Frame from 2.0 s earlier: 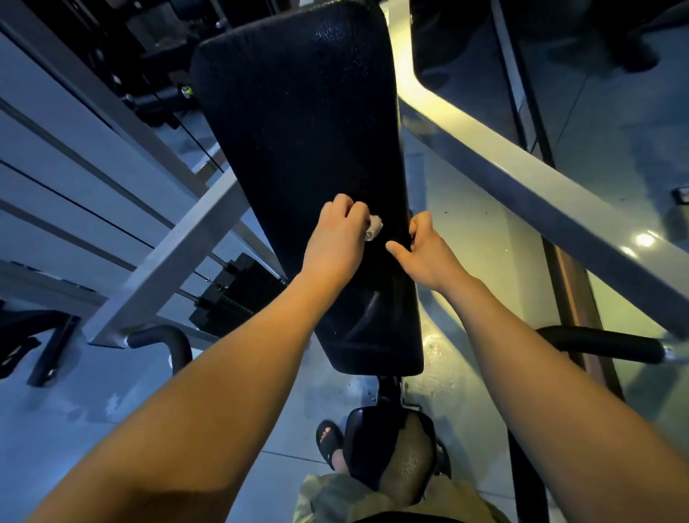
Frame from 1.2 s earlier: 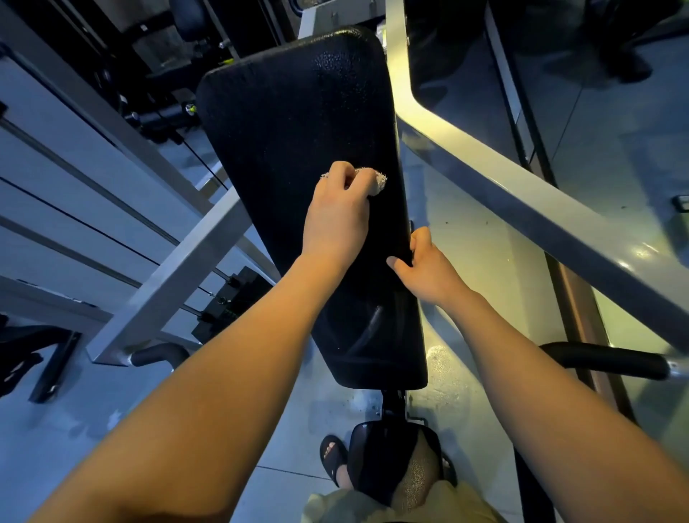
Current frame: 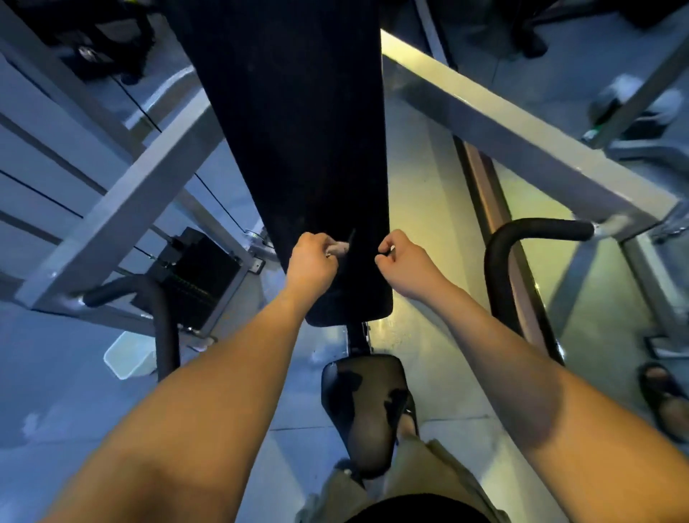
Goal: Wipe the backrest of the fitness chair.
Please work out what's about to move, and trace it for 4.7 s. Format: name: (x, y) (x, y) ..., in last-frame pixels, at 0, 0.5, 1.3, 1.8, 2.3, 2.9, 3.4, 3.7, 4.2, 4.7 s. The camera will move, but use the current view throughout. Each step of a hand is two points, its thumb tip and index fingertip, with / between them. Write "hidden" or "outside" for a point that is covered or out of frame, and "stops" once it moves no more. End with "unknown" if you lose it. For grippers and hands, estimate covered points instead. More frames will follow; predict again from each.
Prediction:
small beige cleaning cloth: (337, 249) (315, 304) (368, 132) (370, 206) (376, 204) (374, 214) (376, 222) (365, 248) (345, 258) (327, 265)
left hand: (327, 251)/(334, 247) (301, 320)/(322, 309) (311, 226)/(318, 229) (300, 247)/(297, 239) (261, 224)/(260, 222) (265, 230)/(284, 249) (263, 234)/(281, 238) (265, 233)/(280, 234) (263, 233)/(283, 244) (261, 233)/(283, 238)
right hand: (380, 256)/(382, 253) (325, 287)/(325, 290) (370, 136)/(379, 130) (373, 214)/(373, 212) (378, 206)/(381, 199) (378, 222)/(380, 216) (379, 228)/(383, 218) (371, 254)/(373, 253) (352, 264)/(351, 258) (332, 269)/(334, 267)

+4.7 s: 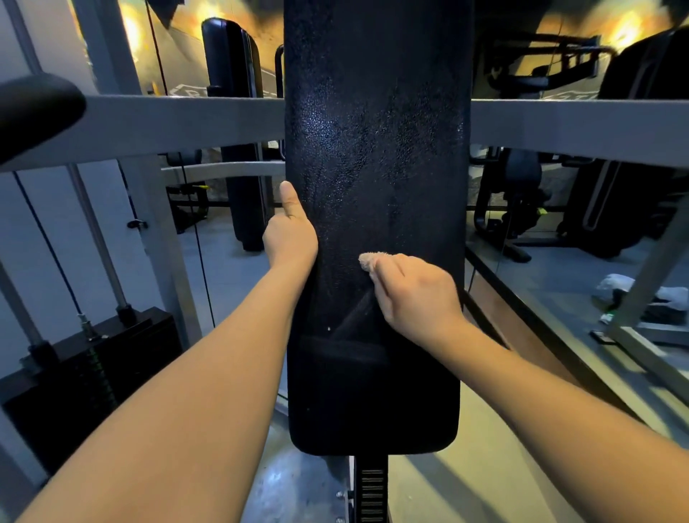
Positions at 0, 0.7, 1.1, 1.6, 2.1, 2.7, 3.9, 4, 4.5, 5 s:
small beige cleaning cloth: (369, 262) (398, 137) (355, 165) (365, 114) (325, 145) (288, 137) (290, 260) (309, 227) (328, 225) (341, 217)
left hand: (283, 184)/(305, 228) (277, 189)/(305, 231) (277, 191)/(303, 225) (276, 192)/(303, 227) (271, 195)/(298, 216) (271, 201)/(297, 220) (290, 287)/(288, 285) stops
right hand: (378, 269)/(379, 269) (403, 134)/(417, 129) (368, 164)/(374, 160) (371, 111)/(386, 106) (334, 139)/(348, 141) (295, 132)/(308, 133) (302, 262)/(290, 260) (323, 224)/(314, 224) (335, 221)/(334, 219) (350, 218)/(346, 212)

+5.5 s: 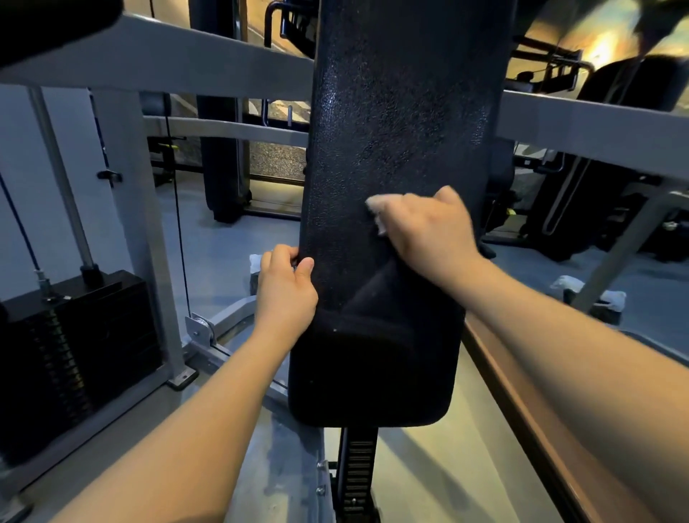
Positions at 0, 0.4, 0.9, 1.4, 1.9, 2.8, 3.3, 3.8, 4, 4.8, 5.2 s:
small beige cleaning cloth: (377, 210) (366, 245) (409, 216) (445, 197) (452, 144) (514, 154) (502, 139) (487, 182) (483, 204) (468, 291) (481, 228)
left hand: (305, 256)/(299, 252) (304, 258)/(299, 251) (304, 257)/(299, 252) (342, 264)/(372, 207) (402, 224)/(411, 191) (409, 219)/(404, 189) (408, 220)/(410, 194) (402, 223)/(412, 191) (403, 222)/(414, 191) (401, 225)/(409, 194) (402, 224)/(407, 197)
right hand: (392, 211)/(382, 205) (376, 247)/(373, 249) (419, 220)/(413, 210) (456, 197)/(467, 208) (463, 153)/(467, 150) (529, 151)/(528, 154) (501, 136)/(475, 161) (483, 151)/(460, 179) (497, 124)/(476, 151) (472, 270)/(451, 278) (491, 206)/(488, 233)

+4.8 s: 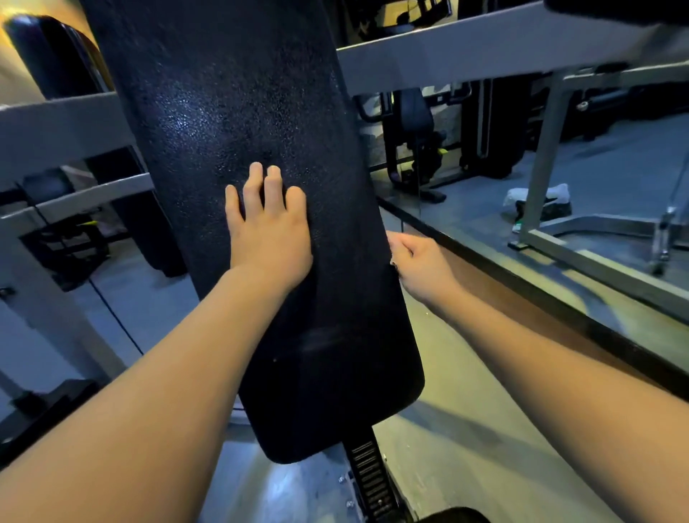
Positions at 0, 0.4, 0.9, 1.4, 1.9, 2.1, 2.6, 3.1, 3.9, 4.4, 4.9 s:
small beige cleaning cloth: (393, 260) (373, 196) (385, 210) (377, 210) (363, 168) (365, 174) (371, 187) (394, 228) (425, 353) (429, 373) (392, 278)
left hand: (293, 226)/(287, 192) (293, 225)/(287, 195) (289, 232)/(288, 203) (294, 226)/(301, 171) (292, 226)/(302, 173) (312, 223)/(303, 172) (326, 237)/(305, 174) (352, 252)/(335, 196) (379, 282)/(353, 213) (381, 305)/(358, 228) (337, 277)/(345, 273)
right hand: (387, 239)/(373, 254) (374, 170)/(379, 199) (391, 209)/(400, 224) (382, 211)/(384, 195) (370, 174)/(360, 182) (369, 175)/(360, 179) (374, 190)/(373, 183) (390, 222)/(388, 261) (421, 341)/(407, 360) (427, 359)/(413, 375) (396, 264)/(385, 265)

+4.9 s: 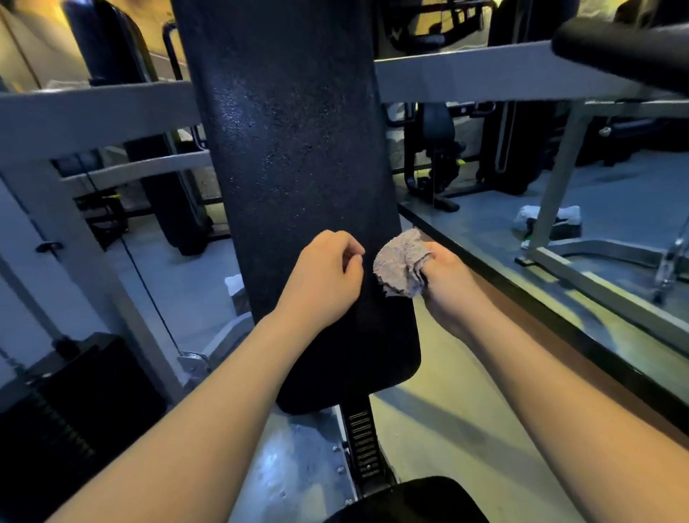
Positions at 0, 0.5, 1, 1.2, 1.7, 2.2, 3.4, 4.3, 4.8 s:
small beige cleaning cloth: (402, 263) (238, 240) (193, 144) (216, 164) (203, 126) (186, 90) (212, 172) (203, 193) (212, 210)
left hand: (357, 255)/(363, 252) (213, 221)/(231, 236) (191, 144)/(197, 166) (231, 176)/(222, 176) (208, 128)/(220, 152) (186, 93)/(211, 111) (211, 175)/(215, 187) (195, 184)/(202, 190) (206, 203)/(211, 213)
right hand: (406, 252)/(396, 252) (274, 208)/(255, 214) (280, 205)/(275, 180) (282, 207)/(275, 179) (281, 204)/(276, 177) (281, 204)/(275, 175) (280, 208)/(275, 178) (287, 217)/(278, 173) (285, 218)/(277, 173)

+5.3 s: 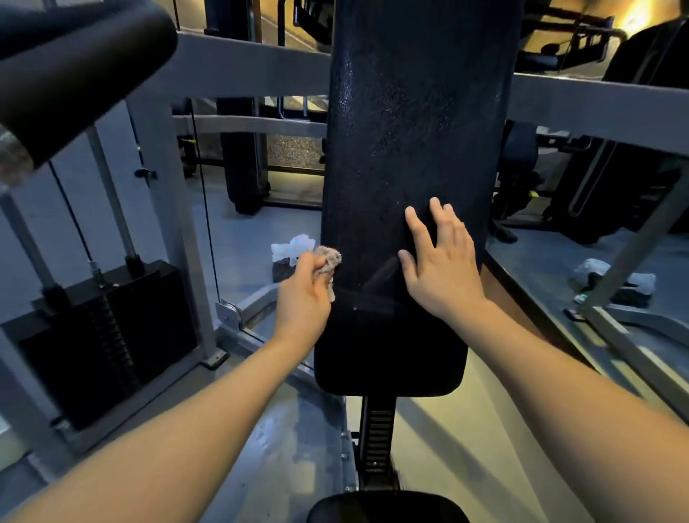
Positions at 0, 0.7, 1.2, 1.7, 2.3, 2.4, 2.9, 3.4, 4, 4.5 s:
small beige cleaning cloth: (327, 265) (305, 264) (315, 326) (316, 354) (311, 386) (298, 345) (298, 299) (380, 273) (431, 192) (427, 165)
left hand: (325, 271)/(325, 272) (302, 253)/(301, 266) (316, 326)/(309, 333) (316, 353)/(311, 363) (304, 374)/(303, 386) (290, 337)/(291, 350) (295, 297)/(295, 305) (346, 242)/(354, 240) (333, 178)/(322, 171) (336, 178)/(322, 170)
right hand: (404, 252)/(416, 211) (402, 251)/(414, 209) (369, 260)/(375, 216) (367, 265)/(374, 223) (355, 275)/(365, 230) (354, 274)/(365, 230) (354, 291)/(362, 261) (392, 245)/(404, 261) (427, 206)/(436, 171) (427, 174)/(440, 149)

